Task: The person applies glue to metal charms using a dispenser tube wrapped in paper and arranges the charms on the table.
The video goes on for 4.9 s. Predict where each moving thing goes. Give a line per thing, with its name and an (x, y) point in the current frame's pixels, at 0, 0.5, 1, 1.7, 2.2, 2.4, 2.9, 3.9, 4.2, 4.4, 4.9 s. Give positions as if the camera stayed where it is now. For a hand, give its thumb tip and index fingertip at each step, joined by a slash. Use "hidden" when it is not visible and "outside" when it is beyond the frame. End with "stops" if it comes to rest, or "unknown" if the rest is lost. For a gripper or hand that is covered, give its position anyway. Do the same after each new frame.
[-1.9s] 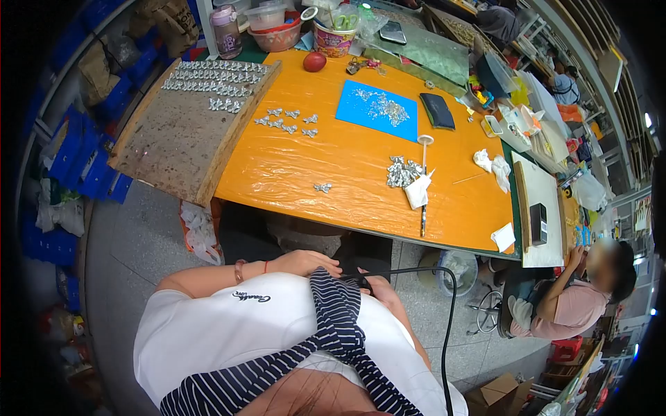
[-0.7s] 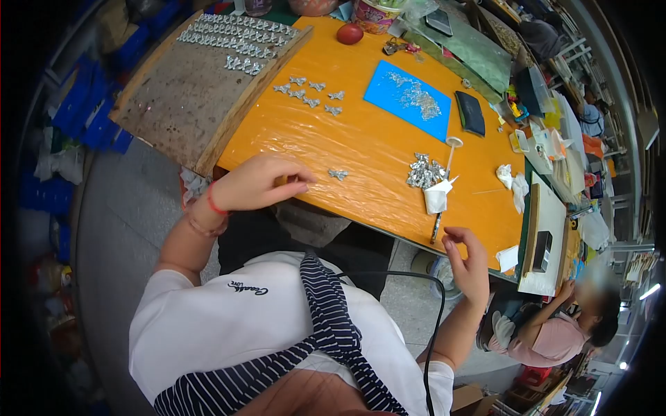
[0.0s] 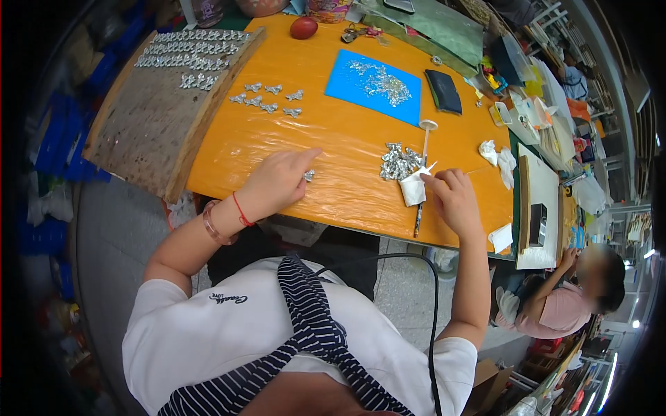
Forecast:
silver bow-shaped metal charm: (309, 175) (313, 184) (332, 195) (306, 148) (283, 216) (285, 254) (259, 180) (297, 177) (311, 253) (338, 253) (395, 270)
glue tube wrapped in white paper: (414, 187) (415, 185) (429, 180) (530, 166) (467, 173) (483, 181) (486, 175) (467, 177) (465, 201) (467, 215) (478, 176)
left hand: (302, 178)/(317, 151) (310, 191)/(317, 167) (323, 201)/(331, 185) (292, 154)/(285, 128) (276, 217)/(286, 212) (284, 253)/(291, 256) (253, 185)/(267, 179) (288, 182)/(297, 173) (308, 252)/(315, 253) (339, 256)/(343, 261) (391, 272)/(394, 274)
right hand: (439, 193)/(430, 177) (412, 190)/(433, 187) (422, 184)/(429, 184) (539, 168)/(523, 152) (476, 178)/(466, 161) (490, 183)/(478, 169) (495, 179)/(486, 164) (477, 183)/(466, 158) (474, 202)/(464, 193) (474, 215)/(466, 204) (483, 177)/(475, 159)

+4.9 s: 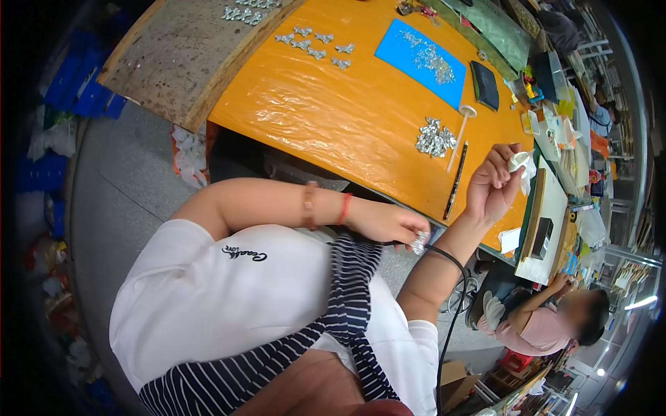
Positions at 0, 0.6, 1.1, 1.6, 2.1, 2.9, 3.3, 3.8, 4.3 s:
silver bow-shaped metal charm: (419, 242) (326, 133) (352, 153) (351, 155) (352, 163) (346, 160) (351, 165) (347, 161) (344, 160)
glue tube wrapped in white paper: (522, 165) (420, 179) (428, 217) (423, 219) (423, 223) (425, 228) (420, 228) stops
left hand: (416, 243)/(418, 246) (318, 140)/(320, 123) (339, 162)/(344, 146) (339, 164)/(337, 157) (336, 172)/(343, 158) (339, 170)/(341, 152) (337, 178)/(342, 160) (336, 175)/(340, 159) (335, 172)/(340, 157)
right hand: (524, 169)/(519, 150) (389, 168)/(411, 152) (395, 196)/(422, 185) (383, 199)/(413, 186) (387, 203)/(415, 192) (390, 208)/(418, 200) (383, 204)/(408, 195) stops

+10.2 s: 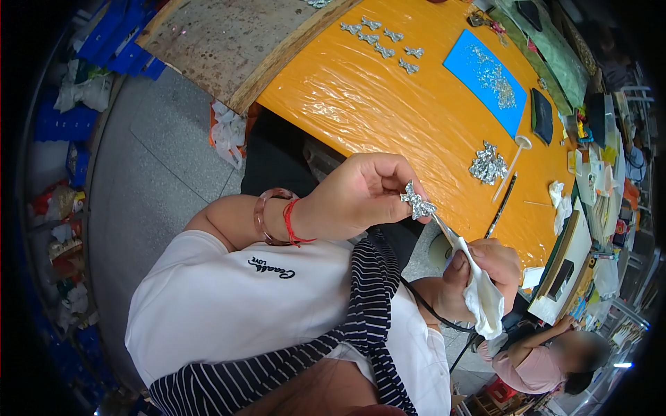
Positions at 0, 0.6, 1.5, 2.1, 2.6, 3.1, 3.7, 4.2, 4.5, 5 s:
silver bow-shaped metal charm: (417, 203) (418, 201) (421, 202) (389, 116) (378, 116) (375, 101) hidden hidden hidden (349, 46)
glue tube wrapped in white paper: (480, 287) (482, 287) (487, 287) (507, 212) (491, 185) (490, 186) (491, 188) (492, 190) (492, 192) (492, 196)
left hand: (407, 210)/(418, 199) (409, 209)/(419, 198) (411, 209)/(423, 198) (380, 120)/(384, 119) (361, 114)/(380, 96) (365, 97)/(385, 74) (341, 44)/(355, 19) (367, 59)/(383, 65) outside outside
right hand: (456, 249)/(476, 253) (460, 250)/(476, 254) (461, 249)/(482, 253) (497, 196)/(502, 191) (487, 176)/(488, 167) (486, 177)/(488, 168) unknown

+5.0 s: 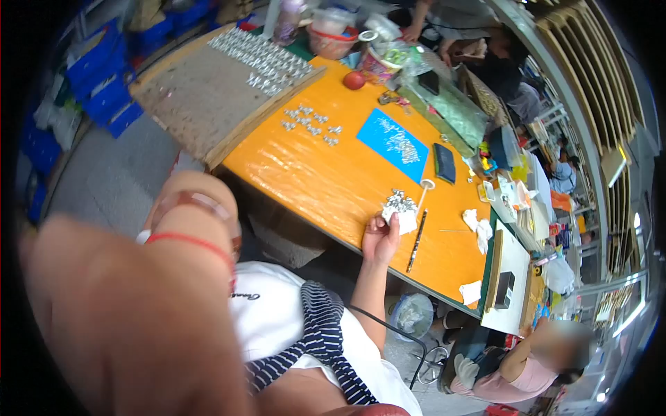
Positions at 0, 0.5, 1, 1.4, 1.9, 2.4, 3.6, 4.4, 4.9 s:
glue tube wrapped in white paper: (401, 219) (399, 218) (396, 204) (396, 209) (409, 280) (438, 296) (476, 299) (391, 385) (496, 342)
left hand: (206, 398)/(220, 384) (182, 327)/(228, 317) (425, 101)/(412, 122) (479, 36)/outside unknown
right hand: (397, 215)/(395, 209) (392, 213)/(391, 210) (391, 205)/(388, 201) (389, 209)/(388, 204) (402, 280)/(400, 272) (430, 295)/(430, 286) (473, 295)/(473, 292) (394, 382)/(391, 380) (493, 343)/(494, 331)

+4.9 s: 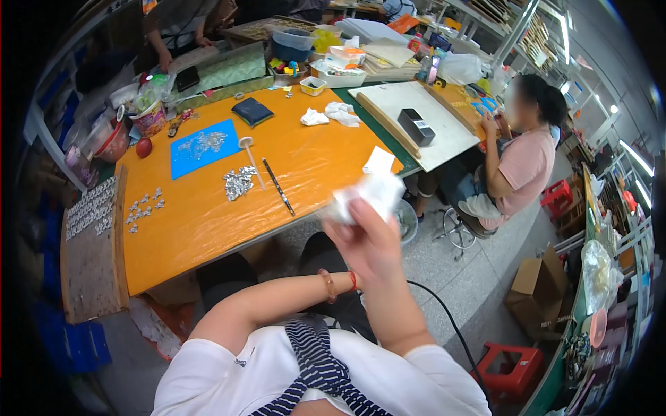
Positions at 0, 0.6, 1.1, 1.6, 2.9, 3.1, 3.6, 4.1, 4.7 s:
glue tube wrapped in white paper: (371, 197) (376, 164) (374, 216) (466, 216) (438, 194) (429, 193) (414, 197) (388, 191) (389, 195)
left hand: (394, 289)/(401, 283) (373, 314)/(383, 311) (226, 311)/(233, 300) unknown
right hand: (362, 203)/(354, 191) (366, 167)/(363, 163) (373, 214)/(370, 210) (473, 215)/(461, 212) (443, 192)/(432, 194) (434, 190)/(422, 192) (420, 193)/(407, 192) (394, 188)/(382, 186) (394, 193)/(384, 191)

